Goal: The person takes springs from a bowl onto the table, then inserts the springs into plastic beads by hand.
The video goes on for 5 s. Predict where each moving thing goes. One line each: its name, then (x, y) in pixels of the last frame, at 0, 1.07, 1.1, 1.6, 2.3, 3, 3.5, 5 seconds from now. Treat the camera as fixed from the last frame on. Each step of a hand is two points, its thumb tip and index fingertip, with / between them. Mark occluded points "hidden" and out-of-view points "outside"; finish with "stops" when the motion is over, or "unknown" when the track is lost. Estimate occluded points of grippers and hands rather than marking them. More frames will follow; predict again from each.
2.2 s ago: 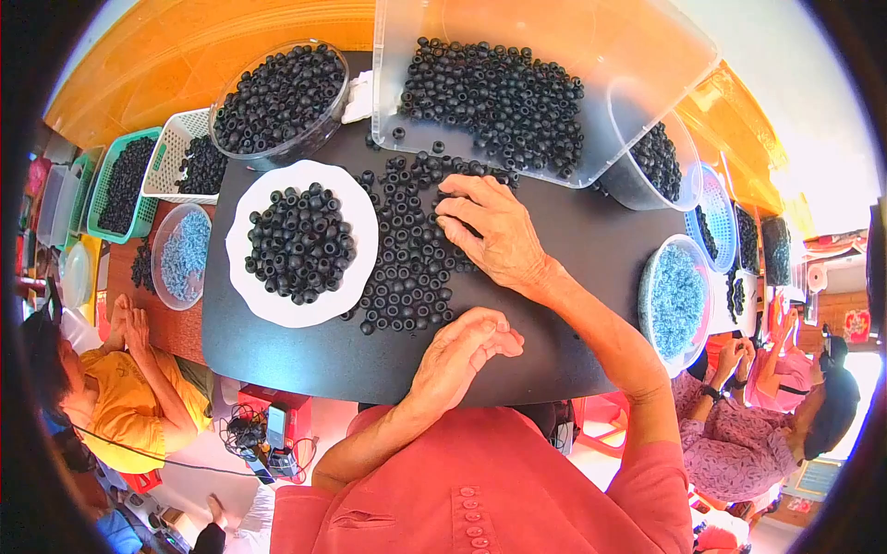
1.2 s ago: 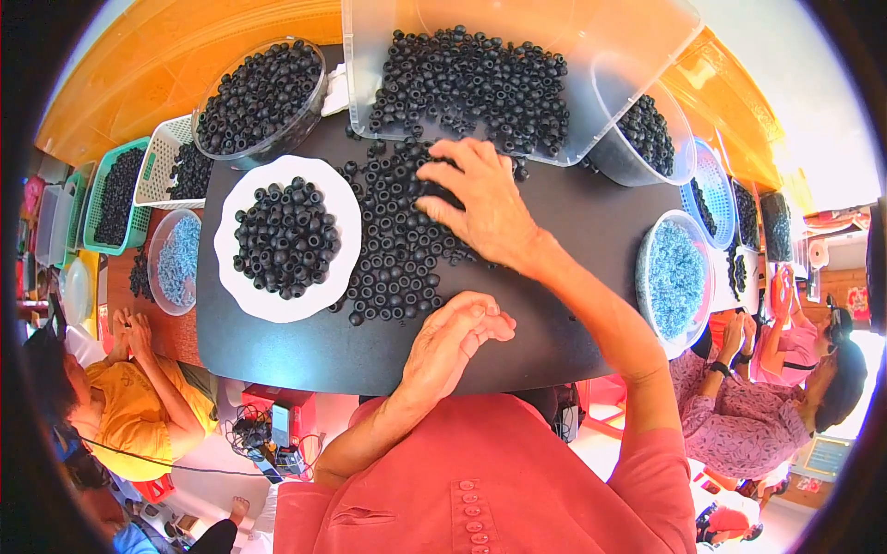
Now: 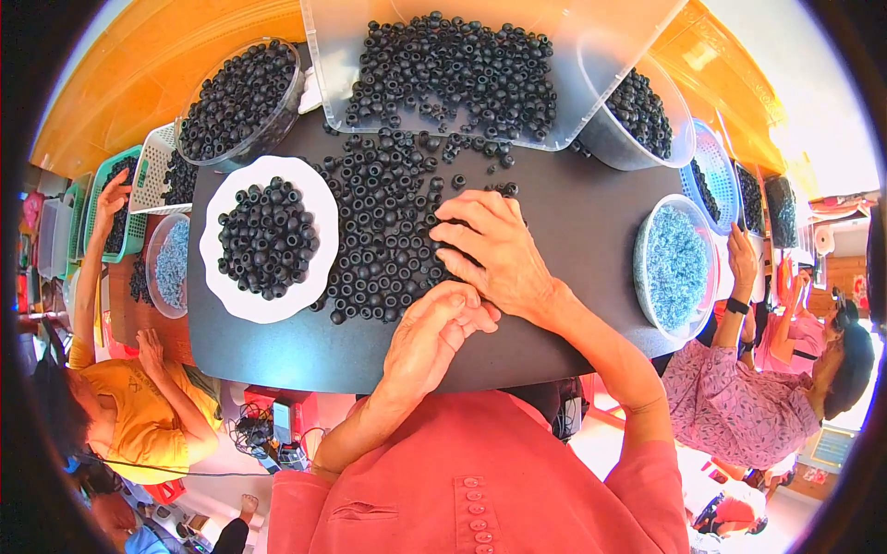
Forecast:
handful of black beads: (437, 238) (434, 189) (429, 189) (449, 222) (483, 219) stops
right hand: (447, 256)/(444, 236) (440, 184)/(429, 166) (441, 181)/(430, 161) (460, 211)/(453, 199) (518, 237)/(512, 225) (508, 245)/(508, 235) (502, 245)/(502, 234) (529, 165)/(525, 149)

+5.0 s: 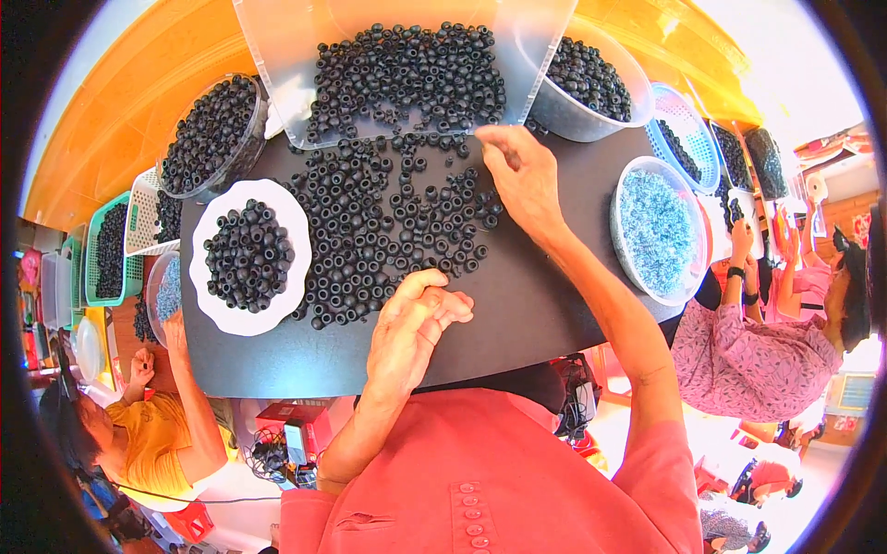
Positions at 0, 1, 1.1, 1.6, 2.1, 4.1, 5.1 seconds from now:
handful of small blue springs: hidden hidden hidden hidden (630, 222) (550, 203) (555, 211)
left hand: (430, 296)/(445, 279) (421, 292)/(435, 280) (416, 292)/(430, 279) (416, 293)/(433, 279) (418, 293)/(434, 280) (424, 297)/(442, 290) (396, 299)/(414, 290)
right hand: (488, 150)/(482, 135) (526, 232)/(523, 215) (591, 229)/(593, 209) (629, 245)/(628, 214) (627, 235)/(630, 210) (562, 173)/(563, 187) (482, 305)/(478, 290)

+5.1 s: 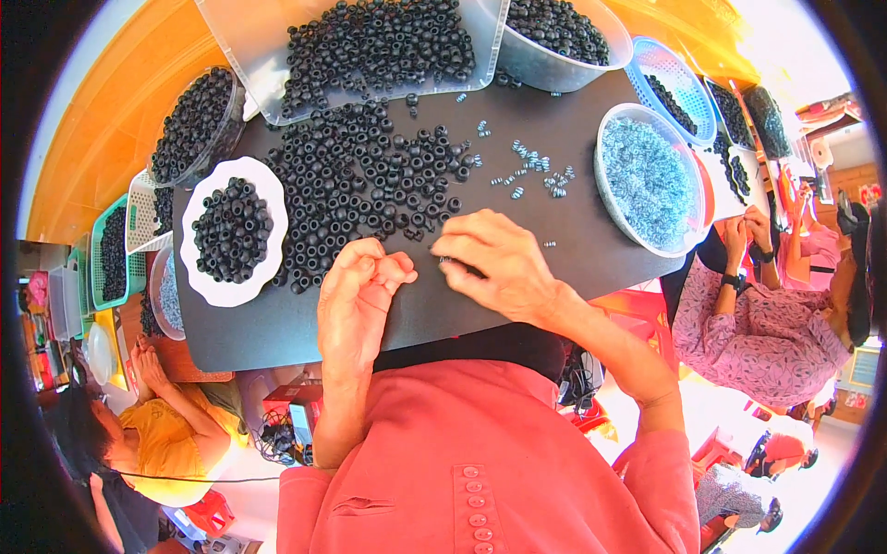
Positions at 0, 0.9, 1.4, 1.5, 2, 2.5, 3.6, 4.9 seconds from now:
black plastic bead: hidden hidden hidden hidden hidden hidden (386, 230) (419, 263)
left hand: (363, 262)/(381, 252) (397, 276)/(413, 267) (402, 275)/(418, 268) (403, 276)/(419, 269) (405, 276)/(422, 272) (409, 281)/(425, 274) (395, 231)/(396, 212) (418, 273)/(420, 260)
right hand: (454, 264)/(446, 248) (539, 122)/(546, 118) (522, 117)/(518, 109) (512, 122)/(505, 112) (476, 108)/(472, 100) (423, 111)/(411, 106) (407, 238)/(385, 217) (393, 139)/(392, 130)

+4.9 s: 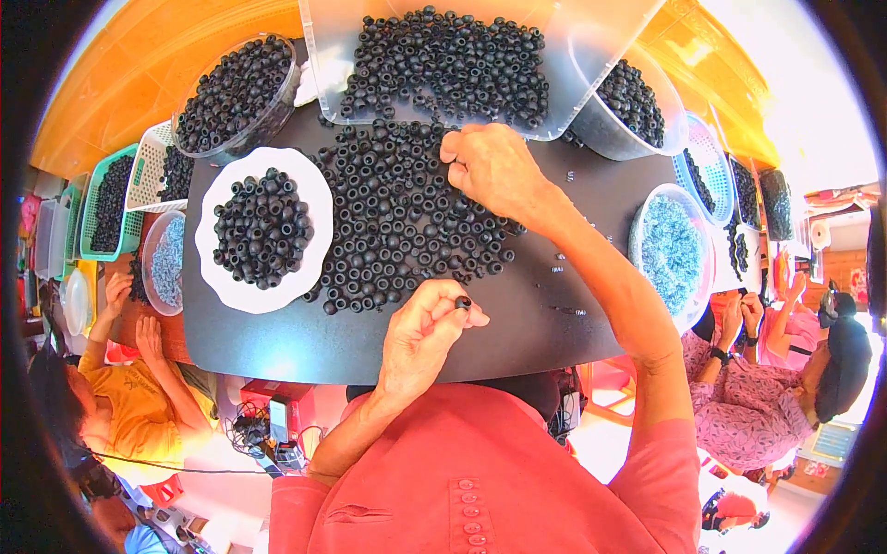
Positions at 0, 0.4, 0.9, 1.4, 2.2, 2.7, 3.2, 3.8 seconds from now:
black plastic bead: (463, 302) (455, 299) (453, 290) stops
small blue spring: (449, 162) (482, 188) (479, 246) (459, 292) (447, 292) (453, 296) hidden hidden
left hand: (461, 311)/(465, 299) (452, 306)/(459, 296) (450, 299)/(457, 286) (449, 292)/(457, 279) (443, 298)/(453, 286) (450, 303)/(460, 293) (444, 294)/(455, 280) (445, 295)/(454, 281)
right hand: (455, 166)/(455, 157) (487, 182)/(476, 180) (486, 241)/(475, 234) (471, 287)/(461, 280) (488, 237)/(482, 230) (473, 178)/(467, 167) (467, 286)/(452, 283) (467, 288)/(456, 282)

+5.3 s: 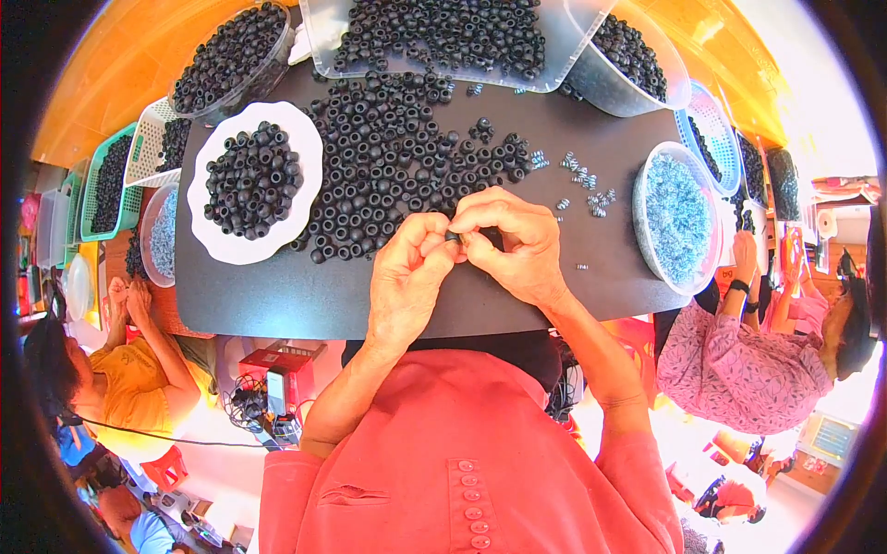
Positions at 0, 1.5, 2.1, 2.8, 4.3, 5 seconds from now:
black plastic bead: hidden hidden hidden (445, 135) (447, 202) (447, 208)
left hand: (451, 246)/(452, 228) (438, 235)/(454, 225) (439, 233)/(455, 222) (429, 212)/(446, 202) (441, 209)/(446, 194) (441, 215)/(450, 203)
right hand: (468, 233)/(455, 225) (454, 238)/(445, 216) (608, 62)/(619, 43) (452, 147)/(448, 126) (472, 157)/(461, 149) (474, 140)/(471, 136)

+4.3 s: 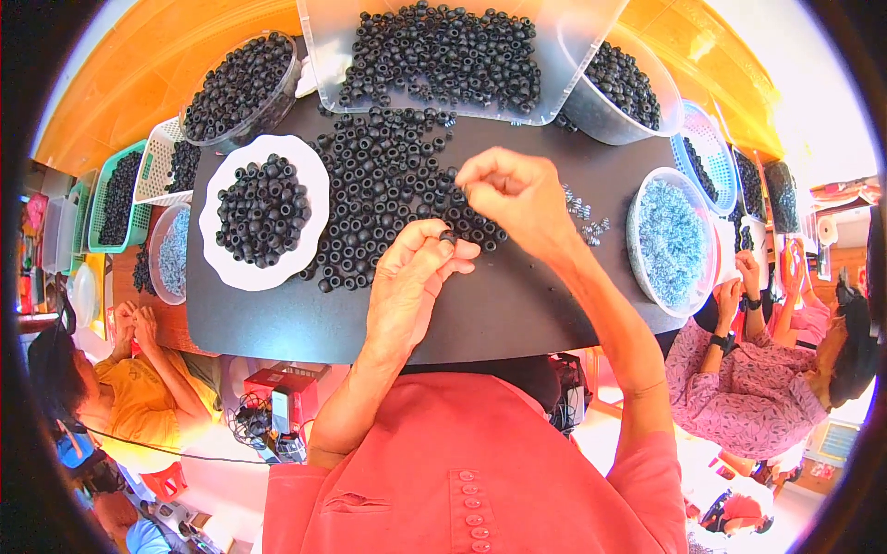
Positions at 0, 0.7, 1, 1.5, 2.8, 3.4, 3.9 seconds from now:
black plastic bead: (448, 237) (447, 242) (454, 245) (451, 243) (445, 262) (434, 253) (434, 255)
small blue spring: hidden hidden (450, 139) (449, 238) (445, 261) (434, 250) (434, 254)
small black plastic plunger: hidden hidden hidden hidden (394, 175) (439, 247) (447, 244)
left hand: (442, 244)/(447, 229) (442, 249)/(450, 238) (448, 252)/(457, 239) (443, 245)/(455, 232) (438, 269)/(448, 258) (426, 258)/(436, 244) (429, 261)/(437, 250)
right hand: (472, 192)/(461, 184) (473, 177)/(470, 173) (458, 137)/(454, 130) (462, 240)/(457, 235) (403, 184)/(398, 171) (450, 253)/(439, 246) (455, 250)/(446, 237)

